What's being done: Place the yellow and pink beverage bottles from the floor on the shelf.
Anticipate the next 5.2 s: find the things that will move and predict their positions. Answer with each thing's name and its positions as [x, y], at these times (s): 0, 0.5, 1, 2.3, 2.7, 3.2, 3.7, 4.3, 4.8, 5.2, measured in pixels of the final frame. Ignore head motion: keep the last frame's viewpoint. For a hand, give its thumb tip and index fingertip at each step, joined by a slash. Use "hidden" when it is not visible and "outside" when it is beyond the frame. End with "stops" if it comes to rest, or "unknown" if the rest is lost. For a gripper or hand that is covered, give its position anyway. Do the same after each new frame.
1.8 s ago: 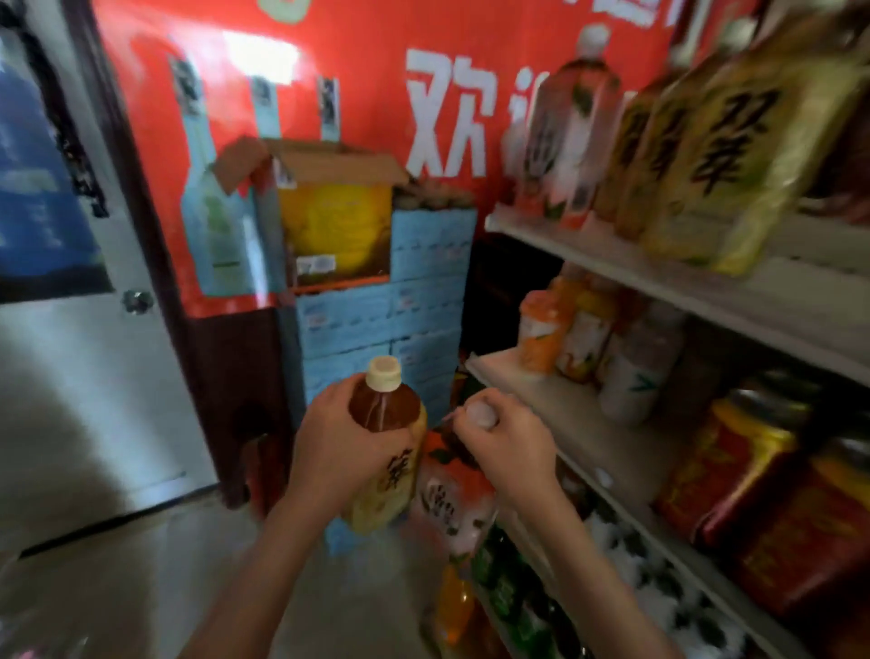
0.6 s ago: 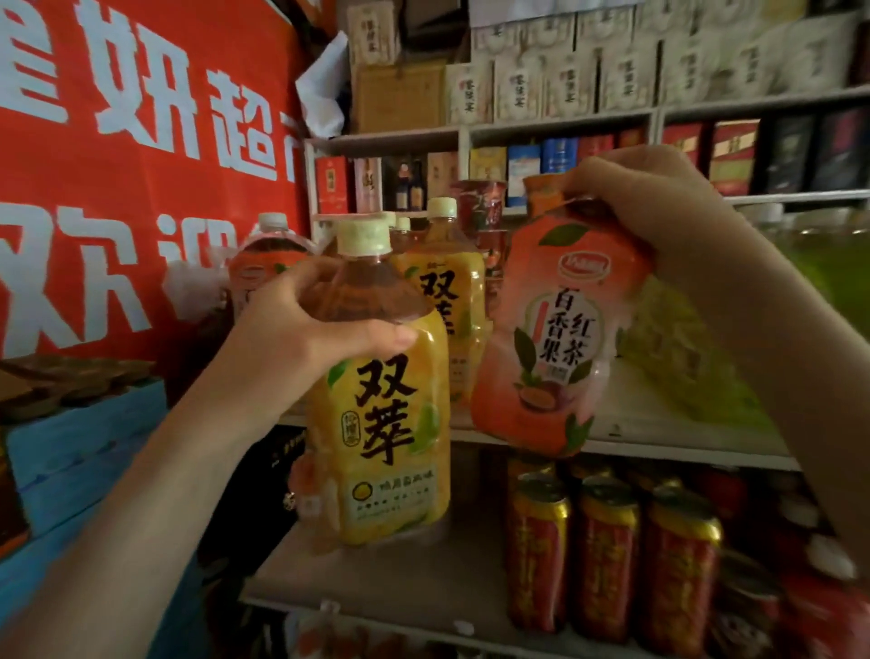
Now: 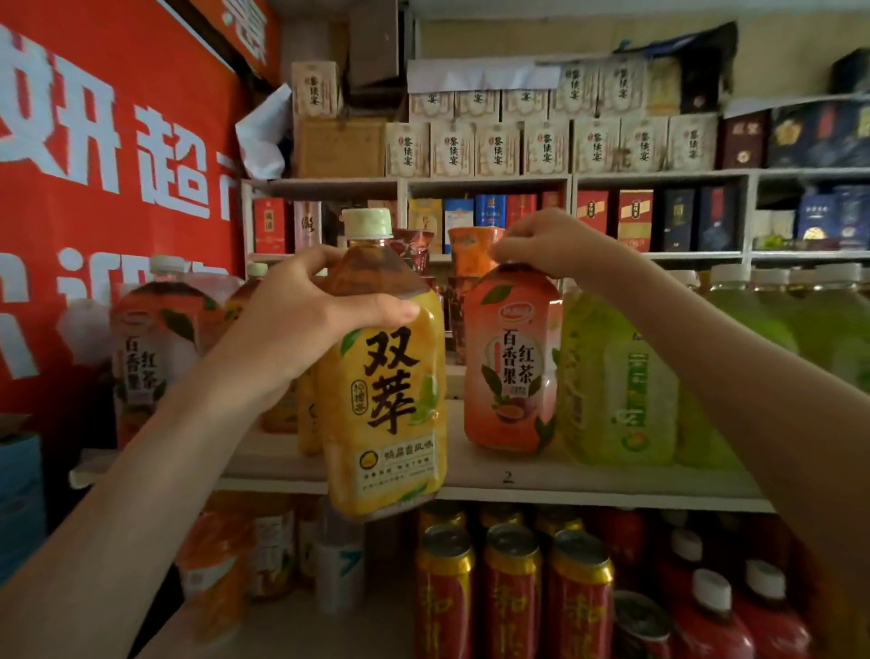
yellow tea bottle: [381, 380] [407, 370] [402, 373] [206, 345] [224, 362] [244, 364] stops
pink tea bottle: [511, 353] [511, 371] stops
pink tea bottle: [163, 353] [163, 353] [163, 353] outside [24, 308] [180, 254] [471, 176] [519, 177] [503, 255] [493, 290]
left hand: [410, 311]/[386, 270] [441, 304]/[408, 268] [434, 305]/[378, 255] [66, 292]/outside [107, 295]/outside [264, 254]/[152, 194] [505, 211]/[400, 131] [558, 341]/[549, 315] [539, 342]/[513, 304] [539, 342]/[524, 313]
right hand: [483, 251]/[498, 268] [471, 263]/[477, 250] [369, 206]/[373, 260] [221, 206]/[235, 245] [214, 250]/[230, 278] [173, 94]/[200, 143] [503, 67]/[523, 86] [585, 61]/[592, 85] [490, 205]/[502, 220] [477, 268]/[491, 271]

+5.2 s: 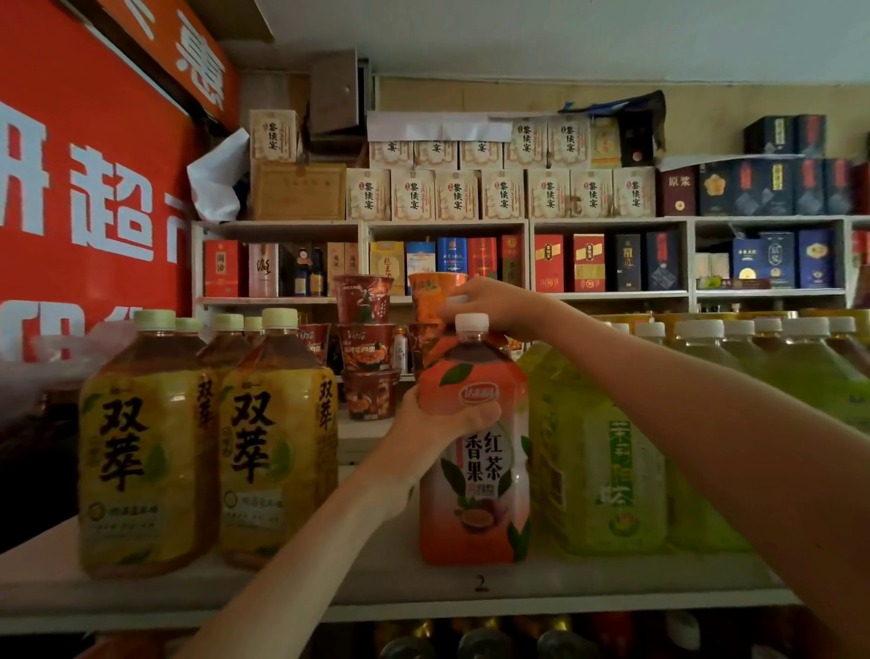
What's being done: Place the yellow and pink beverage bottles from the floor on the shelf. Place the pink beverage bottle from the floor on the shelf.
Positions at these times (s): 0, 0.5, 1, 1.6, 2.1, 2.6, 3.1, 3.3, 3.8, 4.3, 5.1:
pink tea bottle: [455, 351] [508, 351] [520, 350] hidden hidden hidden hidden hidden hidden hidden hidden
left hand: [510, 415]/[491, 376] [511, 413]/[507, 391] [525, 410]/[503, 381] outside outside unknown
right hand: [438, 323]/[452, 328] [481, 339]/[488, 337] [490, 321]/[495, 325] outside outside outside outside outside outside unknown

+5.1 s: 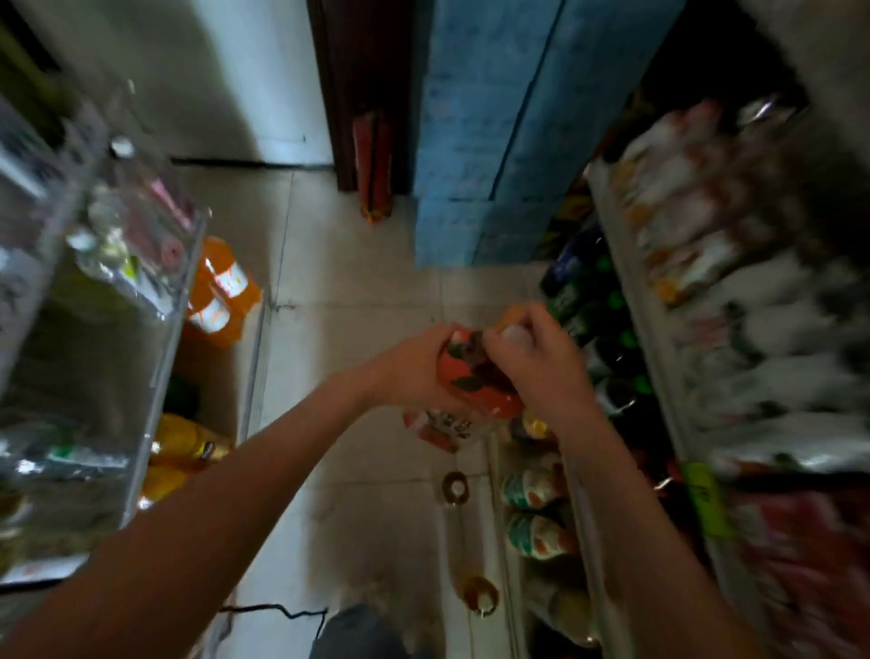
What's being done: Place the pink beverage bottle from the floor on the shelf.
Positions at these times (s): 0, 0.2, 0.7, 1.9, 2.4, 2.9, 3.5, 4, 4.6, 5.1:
pink tea bottle: [465, 387] [526, 243] hidden hidden hidden hidden hidden hidden hidden hidden
left hand: [484, 421]/[490, 360] [564, 251]/[554, 184] unknown
right hand: [487, 335]/[505, 342] [566, 80]/[588, 121] unknown

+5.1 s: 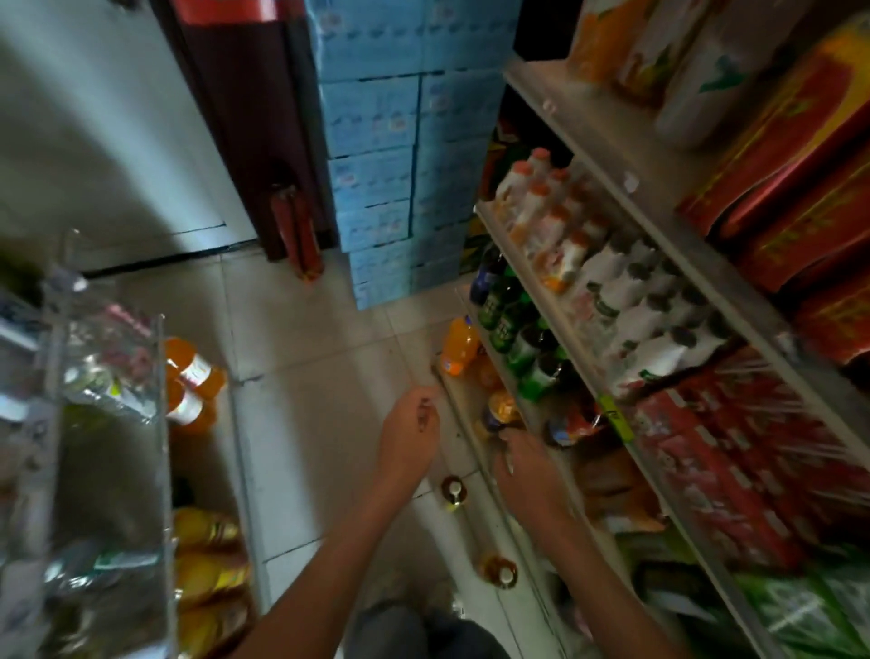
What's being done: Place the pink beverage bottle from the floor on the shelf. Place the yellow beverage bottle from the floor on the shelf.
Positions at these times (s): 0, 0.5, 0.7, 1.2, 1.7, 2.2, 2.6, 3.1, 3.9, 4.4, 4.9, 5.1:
yellow tea bottle: [498, 571] [498, 571] [498, 571] [498, 571] [475, 557] [418, 537] [393, 537] [373, 514] outside outside outside outside
yellow tea bottle: [453, 492] [453, 492] [453, 492] [453, 492] [453, 492] [448, 496] [447, 497] [443, 493] outside outside hidden hidden
left hand: [429, 407]/[439, 400] [405, 489]/[416, 477] [414, 528]/[425, 517] [437, 535]/[444, 528] [478, 572]/[473, 526] [422, 525]/[399, 515] [392, 526]/[372, 515] [368, 483]/[365, 471] outside outside unknown
right hand: [498, 450]/[500, 427] [524, 542]/[521, 518] [529, 569]/[527, 556] [497, 573]/[502, 554] [473, 550]/[482, 544] [437, 491]/[449, 471] [448, 486]/[456, 477] [437, 475]/[448, 475] outside unknown

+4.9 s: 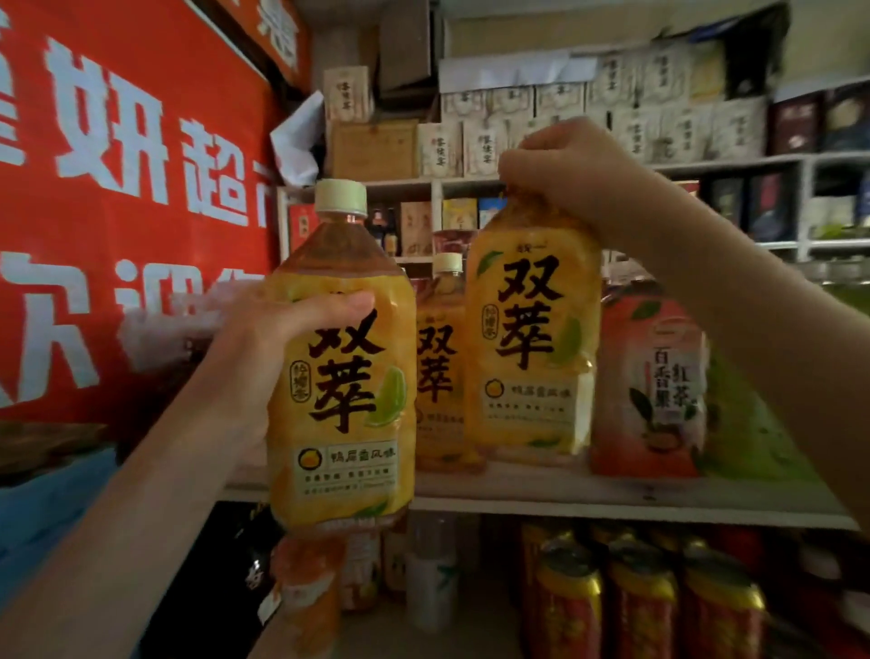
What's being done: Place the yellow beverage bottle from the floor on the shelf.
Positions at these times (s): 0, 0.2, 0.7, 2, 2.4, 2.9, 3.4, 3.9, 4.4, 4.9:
yellow tea bottle: [341, 380] [365, 372] [379, 369] [499, 168] [532, 152] [516, 254] [550, 275] [549, 275] [486, 350] [486, 350]
yellow tea bottle: [530, 326] [535, 328] [545, 371] [546, 381] stops
left hand: [371, 299]/[360, 267] [395, 304]/[395, 280] [424, 303]/[418, 277] [431, 116]/[488, 157] [493, 251]/[465, 241] [469, 272]/[453, 245] [474, 254]/[446, 232] [466, 262]/[441, 240] [355, 238]/[354, 211] [353, 310]/[357, 287]
right hand: [492, 168]/[511, 190] [492, 194]/[514, 215] [510, 258]/[529, 272] [540, 23]/[555, 45] [603, 9]/[618, 28] [497, 210]/[519, 219] [524, 274]/[542, 280] [508, 276]/[526, 275] [401, 241]/[419, 249] [396, 278]/[433, 280]

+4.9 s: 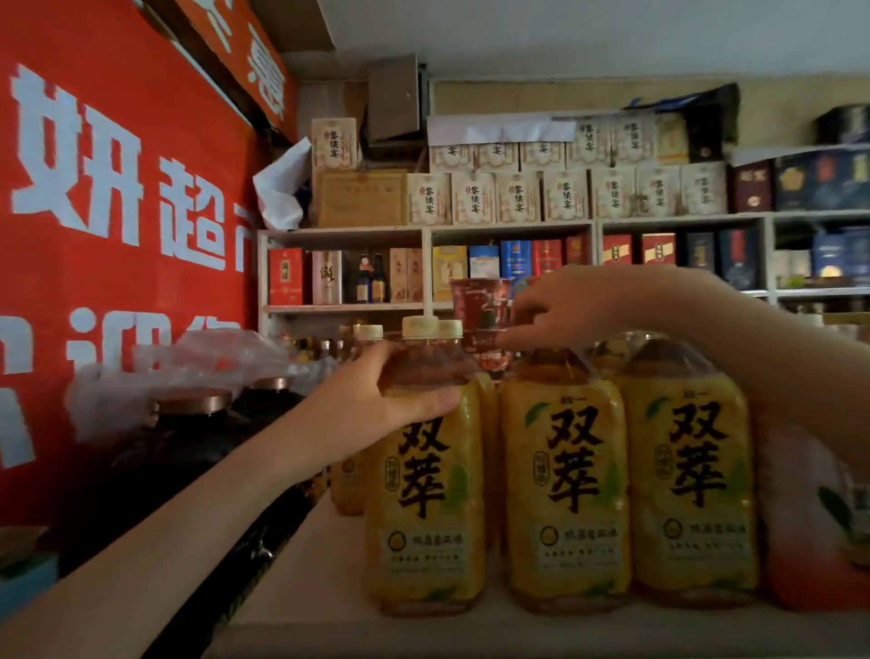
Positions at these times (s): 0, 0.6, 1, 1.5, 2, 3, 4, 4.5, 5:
yellow tea bottle: [426, 482] [423, 470] [423, 470] [423, 470] [423, 470] [423, 470] [451, 478] [541, 479] [558, 473]
yellow tea bottle: [564, 478] [556, 451] [547, 390] [552, 296] [535, 337] [566, 415] [556, 427] hidden hidden
left hand: [464, 391]/[433, 352] [466, 316]/[446, 280] [496, 317]/[499, 305] [484, 316]/[485, 324] [513, 314]/[512, 320] [501, 312]/[492, 320] [457, 368]/[438, 347] [448, 335]/[430, 316] [488, 330]/[487, 351]
right hand: [486, 341]/[521, 342] [518, 318]/[560, 329] [510, 269]/[543, 278] [538, 186]/[564, 204] [528, 233]/[546, 246] [557, 336]/[577, 313] [406, 324]/[411, 325] [496, 327]/[502, 345] [508, 330]/[527, 346]

